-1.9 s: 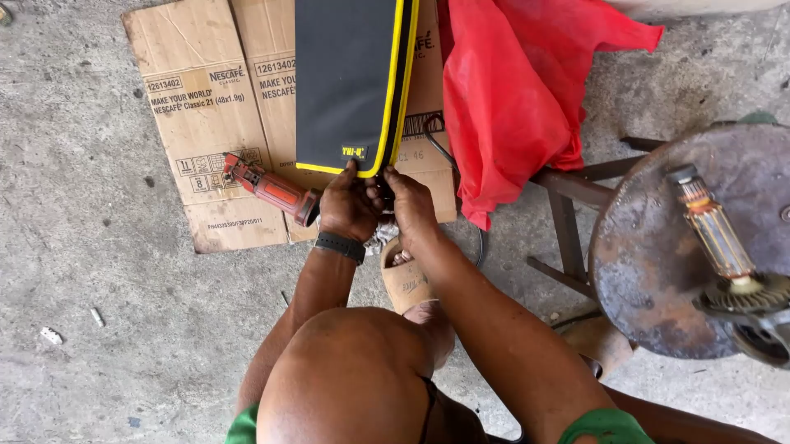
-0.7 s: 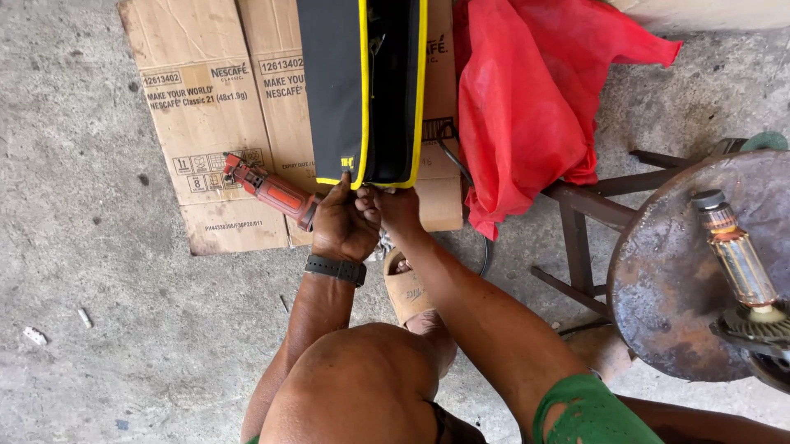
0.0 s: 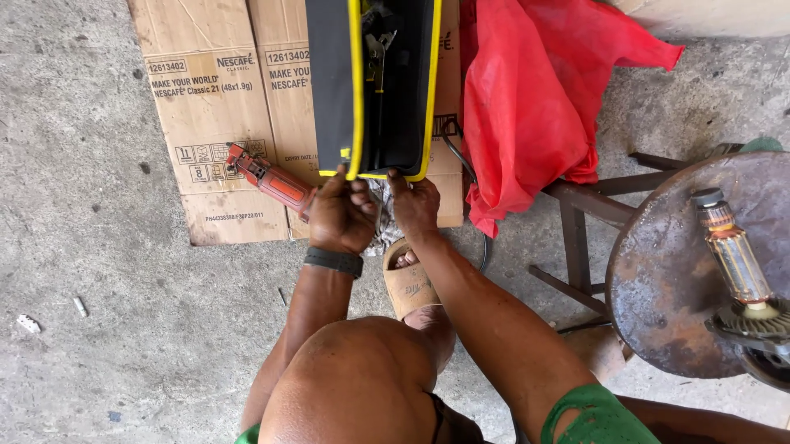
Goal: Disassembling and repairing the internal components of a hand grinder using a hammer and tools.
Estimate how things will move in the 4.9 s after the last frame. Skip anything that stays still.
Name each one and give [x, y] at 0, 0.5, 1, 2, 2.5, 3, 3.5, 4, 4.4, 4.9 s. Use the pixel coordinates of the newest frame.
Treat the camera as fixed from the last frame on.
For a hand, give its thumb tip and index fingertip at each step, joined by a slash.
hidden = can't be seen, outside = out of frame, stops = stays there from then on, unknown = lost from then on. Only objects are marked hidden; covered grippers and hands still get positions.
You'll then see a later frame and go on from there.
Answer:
black tool case with yellow trim: [373, 89] [378, 96] [378, 96] [384, 75] [365, 94] [368, 109] [366, 107] [365, 101] [369, 102] [373, 105]
left hand: [341, 167]/[348, 179] [373, 181]/[362, 181] [363, 179]/[352, 170] [436, 160]/[396, 77] [285, 156]/[271, 118] [273, 156]/[266, 116] [271, 157]/[265, 120] [276, 156]/[262, 124] [280, 159]/[268, 127] [290, 153]/[276, 123]
right hand: [390, 173]/[391, 177] [394, 175]/[395, 188] [396, 179]/[396, 190] [407, 194]/[408, 203] [426, 181]/[427, 199] [421, 206]/[423, 220] [423, 161]/[420, 157] [328, 138]/[320, 112] [322, 156]/[329, 133] [306, 183]/[328, 159]

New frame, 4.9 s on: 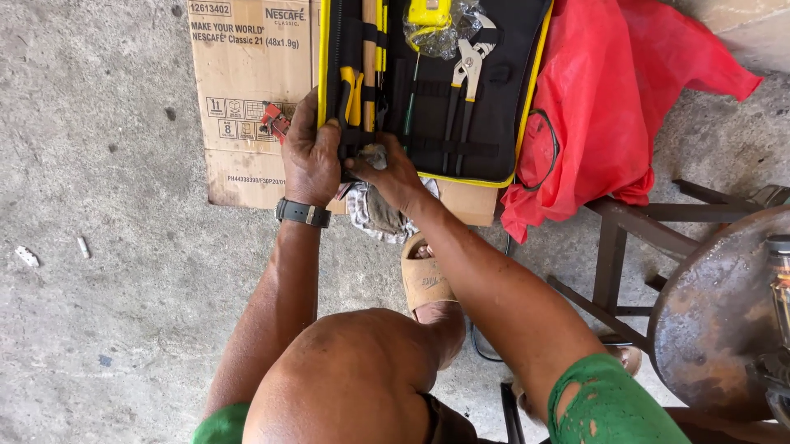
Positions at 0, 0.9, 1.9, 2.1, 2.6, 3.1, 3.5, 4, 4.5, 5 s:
black tool case with yellow trim: [430, 84] [451, 87] [425, 78] [424, 84] [528, 146] [553, 185] stops
wooden-handled hammer: [369, 89] hidden [378, 175] [382, 184] outside outside outside outside outside outside
clear plastic bag: [372, 157] hidden hidden hidden [633, 369] outside outside outside outside outside
left hand: [335, 122]/[326, 87] [386, 123]/[369, 84] [346, 107]/[319, 77] [346, 105]/[320, 72] [575, 127]/[558, 106] outside outside outside outside outside
right hand: [344, 155]/[367, 134] [374, 176]/[387, 153] [392, 243]/[399, 234] [390, 245]/[401, 246] [620, 338]/[627, 346] outside outside outside outside outside

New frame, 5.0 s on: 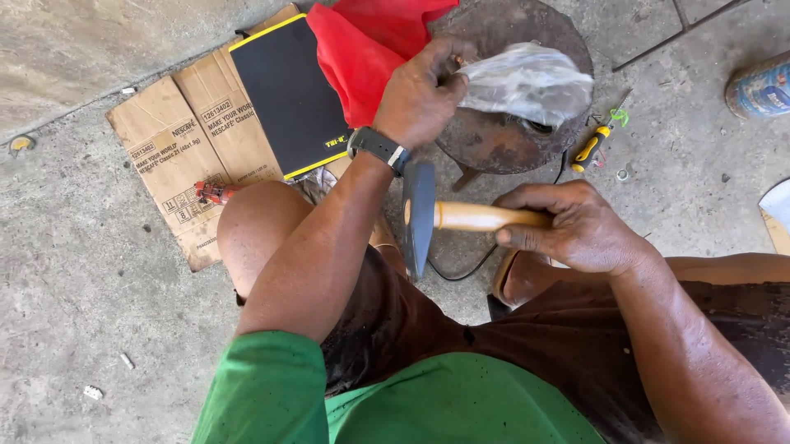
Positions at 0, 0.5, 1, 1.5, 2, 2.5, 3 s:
wooden-handled hammer: [475, 218] [509, 115] [488, 113] [493, 93] [515, 88] [563, 106] [557, 114]
clear plastic bag: [528, 84] [529, 9] [509, 11] [553, 47] [553, 11] [528, 40] [524, 47]
left hand: [456, 80]/[473, 58] [468, 107]/[471, 85] [485, 79]/[494, 67] [510, 105]/[515, 92] [520, 121]/[517, 92] [536, 129]/[532, 102] [532, 125]/[529, 122]
right hand: [498, 241]/[494, 221] [514, 160]/[523, 138] [479, 153]/[494, 135] [486, 146]/[495, 132] [577, 104]/[576, 88] [572, 93]/[573, 81] [564, 102]/[582, 77]

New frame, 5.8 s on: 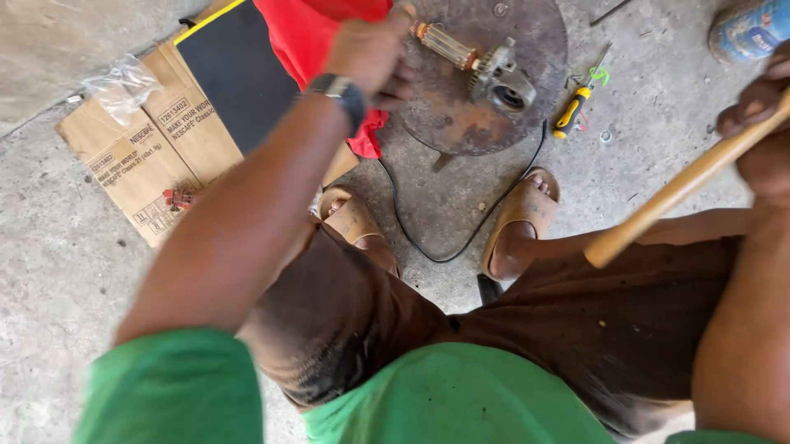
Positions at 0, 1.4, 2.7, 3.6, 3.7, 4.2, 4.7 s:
wooden-handled hammer: [716, 163] [578, 4] hidden [556, 29] outside [554, 88] [530, 90]
grinder armature with gear housing: [481, 67] outside outside [458, 23] [470, 12] stops
left hand: [407, 10]/[410, 61] outside outside outside outside outside outside
right hand: [783, 90]/[777, 79] [573, 28]/outside unknown

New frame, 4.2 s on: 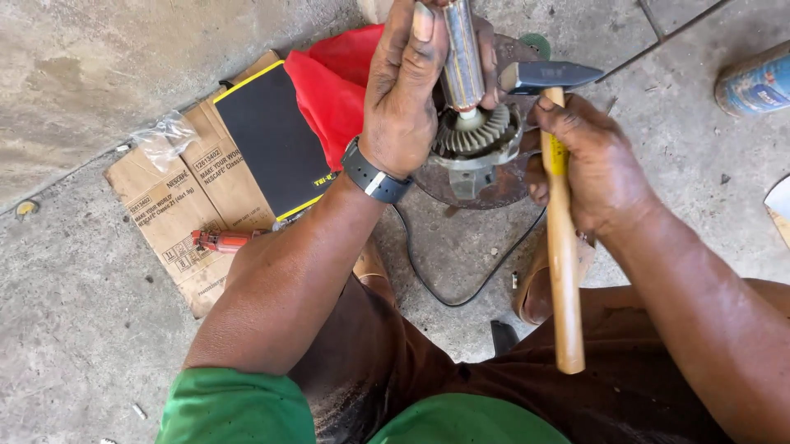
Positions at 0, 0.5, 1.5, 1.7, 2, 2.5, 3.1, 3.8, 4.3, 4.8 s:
wooden-handled hammer: [555, 160] [531, 167] [595, 92] [566, 96] [635, 76] [686, 50] [557, 97] [656, 67] [574, 95] [521, 184]
grinder armature with gear housing: [472, 117] [471, 110] [450, 66] [457, 68] [459, 70] [458, 73] [459, 91] [458, 77] [443, 78] [398, 107]
left hand: [427, 22]/[465, 7] [454, 34]/outside [468, 56]/outside [474, 51]/outside [476, 51]/outside [468, 43]/[463, 7] [473, 53]/[454, 39] [475, 49]/[462, 24] [449, 44]/outside [335, 36]/[404, 33]
right hand: [541, 105]/[541, 115] [517, 143]/[512, 114] [582, 122]/[579, 110] [563, 124]/[573, 118] [610, 107]/[631, 153] [676, 70]/[688, 126] [589, 116]/[583, 111] [659, 91]/[671, 98] [591, 122]/[610, 145] [495, 171]/[505, 145]

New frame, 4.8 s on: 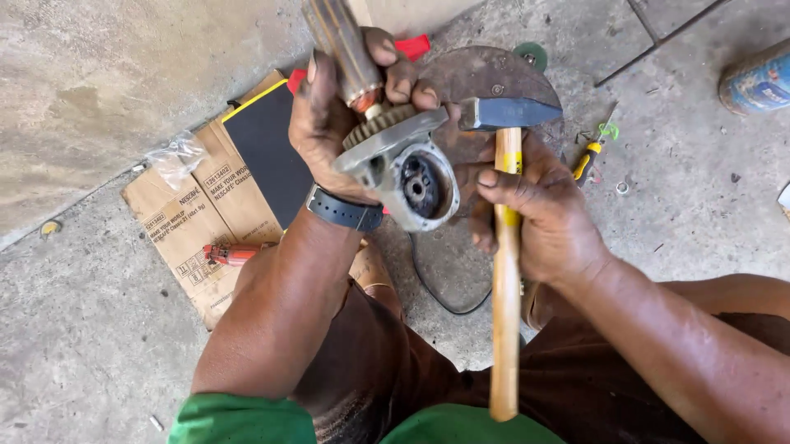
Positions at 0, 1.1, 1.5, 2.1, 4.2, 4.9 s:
wooden-handled hammer: [507, 197] [500, 210] [519, 199] [533, 171] [510, 151] [520, 156]
grinder armature with gear housing: [383, 130] [372, 153] [399, 136] [386, 124] [410, 143] [412, 143]
left hand: [319, 67]/[384, 61] [309, 94]/[402, 58] [341, 71]/[425, 74] [373, 65]/[394, 74] [431, 114]/[435, 82] [418, 96]/[426, 96]
right hand: [480, 186]/[491, 160] [440, 225]/[484, 184] [456, 204]/[496, 181] [498, 184]/[520, 151] [531, 178]/[530, 168] [530, 172]/[539, 160]

